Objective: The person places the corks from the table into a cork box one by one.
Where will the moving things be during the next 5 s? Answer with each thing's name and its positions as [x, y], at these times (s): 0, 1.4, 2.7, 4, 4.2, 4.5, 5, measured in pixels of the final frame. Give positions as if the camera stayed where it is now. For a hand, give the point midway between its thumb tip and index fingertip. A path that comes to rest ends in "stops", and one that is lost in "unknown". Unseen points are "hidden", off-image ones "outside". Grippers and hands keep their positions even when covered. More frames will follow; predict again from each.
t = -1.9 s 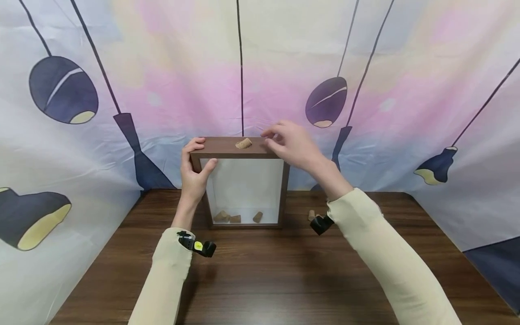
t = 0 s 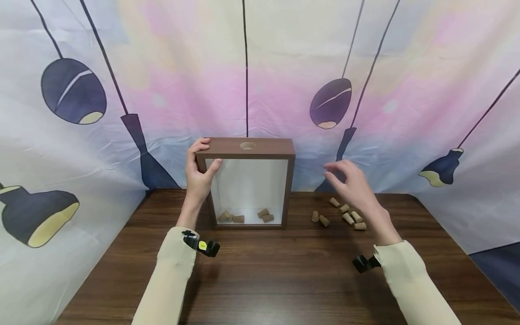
brown cork: [360, 227] [360, 227] [360, 225] [341, 188] [336, 180] [328, 166] [309, 142]
right hand: [319, 170] [354, 217] [359, 227] [342, 192] [337, 184] [330, 169] [311, 144]

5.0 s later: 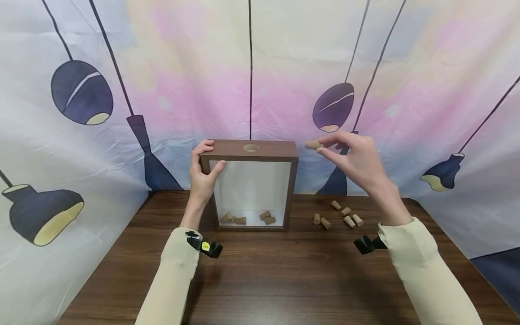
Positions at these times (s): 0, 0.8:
brown cork: [313, 144] [260, 142]
right hand: [314, 147] [259, 142]

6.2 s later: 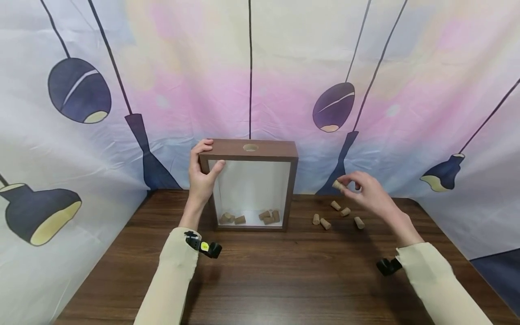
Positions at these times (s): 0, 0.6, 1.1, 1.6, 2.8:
pale tan cork: [339, 186] [328, 168] [308, 154] [296, 143] [252, 202]
right hand: [335, 186] [322, 169] [303, 155] [290, 144] [251, 144]

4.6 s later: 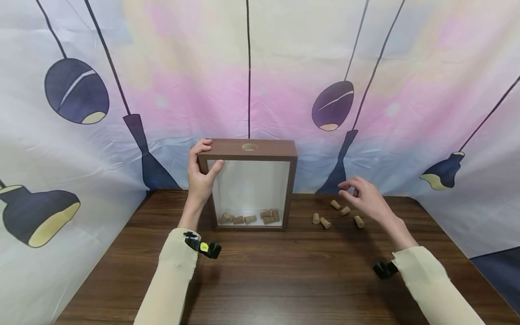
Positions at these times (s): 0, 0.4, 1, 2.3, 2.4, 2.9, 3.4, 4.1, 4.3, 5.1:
pale tan cork: [359, 221] [359, 221] [358, 222] [355, 206] [354, 203] [348, 186] [337, 167] [314, 151] [303, 150] [259, 147]
right hand: [333, 191] [342, 204] [352, 217] [348, 205] [347, 202] [339, 187] [327, 167] [305, 152] [294, 151] [250, 149]

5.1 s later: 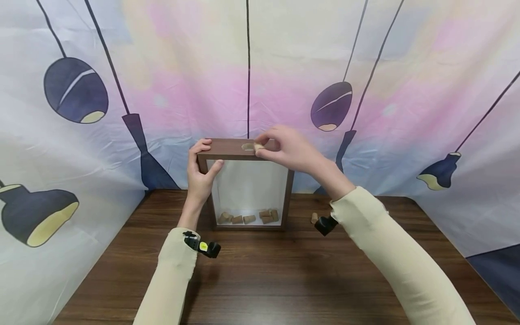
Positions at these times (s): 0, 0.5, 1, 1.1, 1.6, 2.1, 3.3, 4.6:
pale tan cork: [258, 147] [249, 146] [247, 147] [251, 182] [258, 213] stops
brown cork: [324, 222] [324, 222] [324, 222] [324, 222] [324, 222] [324, 222] [323, 222] [325, 207]
right hand: [250, 149] [239, 145] [240, 143] [245, 143] [277, 143] [302, 156] [318, 213] [319, 208]

